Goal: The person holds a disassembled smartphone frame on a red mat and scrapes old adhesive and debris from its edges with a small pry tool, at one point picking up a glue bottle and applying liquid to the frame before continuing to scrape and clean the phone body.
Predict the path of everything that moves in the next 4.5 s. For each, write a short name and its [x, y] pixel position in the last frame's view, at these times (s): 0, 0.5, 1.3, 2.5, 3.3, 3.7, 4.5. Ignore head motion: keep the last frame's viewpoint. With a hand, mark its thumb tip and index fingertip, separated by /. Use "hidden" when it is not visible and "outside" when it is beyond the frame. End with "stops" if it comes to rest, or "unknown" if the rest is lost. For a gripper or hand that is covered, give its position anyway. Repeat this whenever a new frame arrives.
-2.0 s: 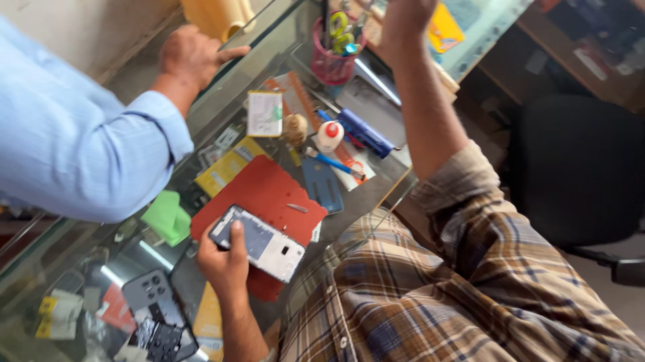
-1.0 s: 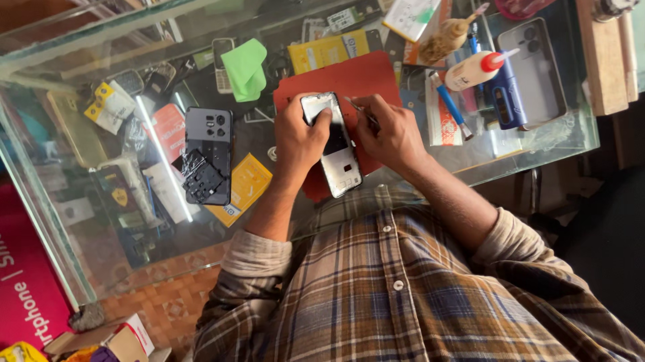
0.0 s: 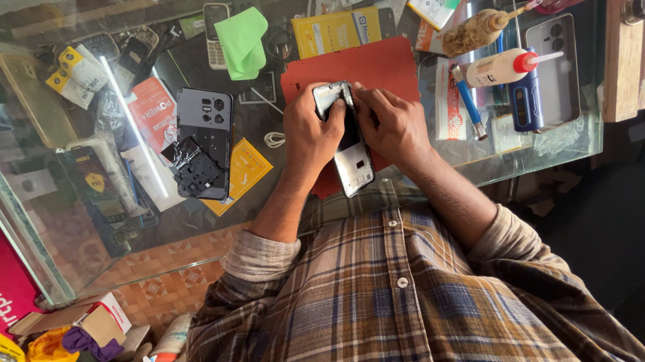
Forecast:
disassembled smartphone frame: [344, 139] [345, 139] [328, 130] [327, 132] [333, 135] stops
metal tweezers: [360, 101] [386, 110] [424, 125] [390, 176] [394, 178] [393, 175] [396, 182]
left hand: [341, 99]/[335, 89] [341, 101]/[335, 91] [319, 93]/[312, 82] [312, 99]/[304, 77] [318, 104]/[312, 81] [321, 105]/[315, 81] [322, 107]/[315, 85]
right hand: [364, 104]/[359, 92] [368, 117]/[358, 99] [408, 135]/[420, 120] [390, 180]/[387, 171] [395, 184]/[392, 178] [395, 185]/[388, 171] [396, 189]/[390, 178]

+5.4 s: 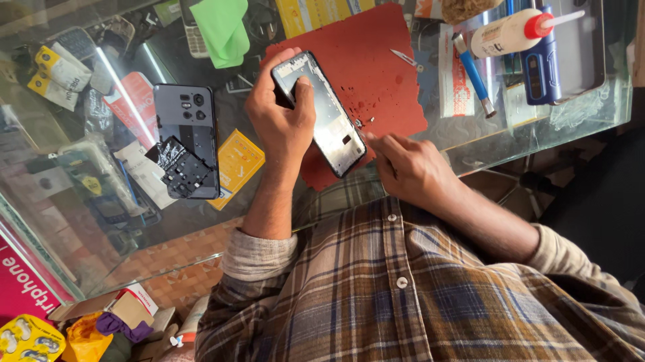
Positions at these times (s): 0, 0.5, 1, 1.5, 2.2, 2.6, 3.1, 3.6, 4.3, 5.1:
metal tweezers: [375, 147] [355, 122] hidden hidden [320, 71] [321, 71] [329, 68] hidden hidden [356, 122]
right hand: [376, 150]/[365, 134] [359, 128]/[346, 109] [345, 103]/[336, 90] [331, 81]/[328, 72] [324, 71]/[320, 62] [321, 71]/[314, 60] [329, 68]/[324, 60] [329, 68]/[323, 56] [334, 69]/[331, 59] [363, 122]/[358, 112]

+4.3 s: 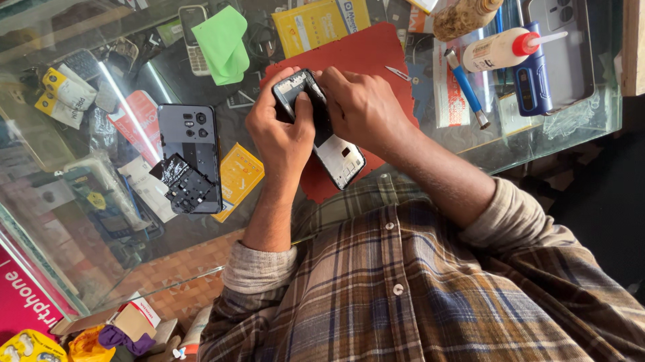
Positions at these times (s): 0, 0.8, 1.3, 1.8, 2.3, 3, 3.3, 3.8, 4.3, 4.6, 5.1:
metal tweezers: hidden [352, 142] [346, 136] [349, 142] [359, 160] [366, 176] [351, 111] [328, 91] stops
right hand: [332, 95]/[329, 86] [360, 142]/[354, 133] [358, 146]/[346, 127] [357, 150]/[347, 133] [366, 167]/[359, 157] [374, 180]/[371, 172] [350, 113]/[350, 102] [326, 91]/[322, 83] [327, 93]/[320, 80] [329, 97]/[321, 77] [330, 96]/[322, 74]

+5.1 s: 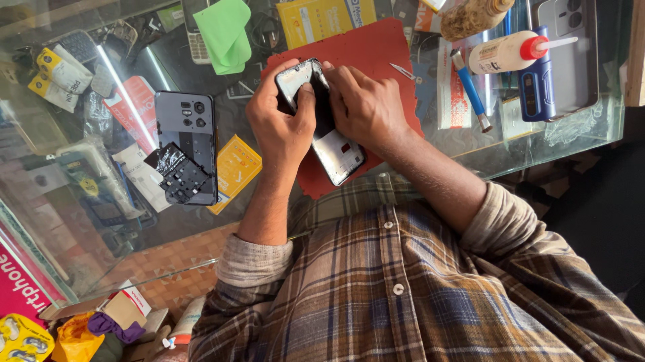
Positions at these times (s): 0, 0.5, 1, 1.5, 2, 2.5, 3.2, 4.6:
metal tweezers: [332, 81] [331, 81] [331, 80] hidden hidden hidden [363, 141] [380, 171]
left hand: [306, 85]/[297, 63] [306, 84]/[298, 62] [306, 85]/[298, 61] [306, 84]/[297, 63] [310, 82]/[298, 57] [326, 113]/[298, 43] [319, 110]/[302, 51] [312, 118]/[294, 58]
right hand: [335, 85]/[326, 63] [334, 83]/[327, 66] [334, 85]/[326, 61] [337, 91]/[328, 64] [340, 83]/[334, 69] [340, 86]/[338, 76] [368, 146]/[369, 143] [380, 177]/[375, 166]

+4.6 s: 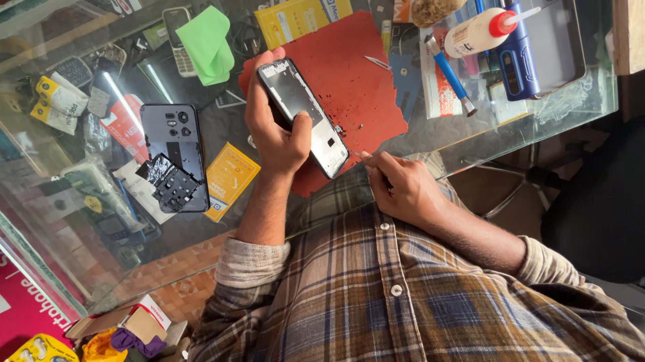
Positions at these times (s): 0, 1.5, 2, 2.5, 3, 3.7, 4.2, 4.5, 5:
metal tweezers: [373, 166] [346, 139] [345, 136] [345, 129] [328, 109] [303, 79] [309, 79] [303, 78] [303, 78]
right hand: [373, 172]/[367, 161] [359, 154]/[347, 135] [354, 152]/[341, 125] [347, 137]/[335, 118] [324, 100]/[320, 90] [314, 85]/[307, 69] [315, 87]/[305, 62] [314, 92]/[302, 62] [311, 97]/[300, 61]

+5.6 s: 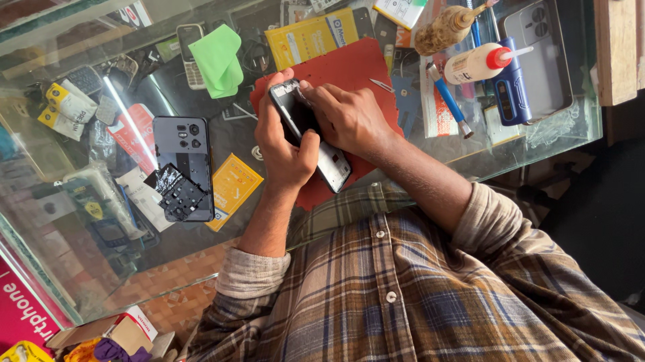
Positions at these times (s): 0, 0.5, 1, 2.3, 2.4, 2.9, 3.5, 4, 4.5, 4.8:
disassembled smartphone frame: [309, 136] [310, 136] [313, 135] [312, 134] [312, 135] [309, 136] [310, 137] [294, 137] [288, 137] [288, 137]
metal tweezers: [306, 98] [308, 97] hidden hidden hidden [358, 164] [362, 174] [406, 127] [413, 124] [413, 124]
left hand: [305, 131]/[282, 76] [305, 132]/[282, 76] [306, 131]/[284, 75] [305, 130]/[285, 75] [305, 129]/[284, 74] [303, 130]/[283, 78] [303, 132]/[282, 81] [294, 132]/[251, 91] [299, 143]/[214, 114] [310, 153]/[223, 110]
right hand: [315, 109]/[305, 85] [318, 116]/[305, 83] [320, 97]/[316, 91] [319, 97]/[324, 95] [326, 107]/[330, 106] [361, 172]/[361, 165] [363, 177]/[358, 166] [400, 133]/[405, 115] [443, 94]/[486, 76] [445, 83]/[477, 47]

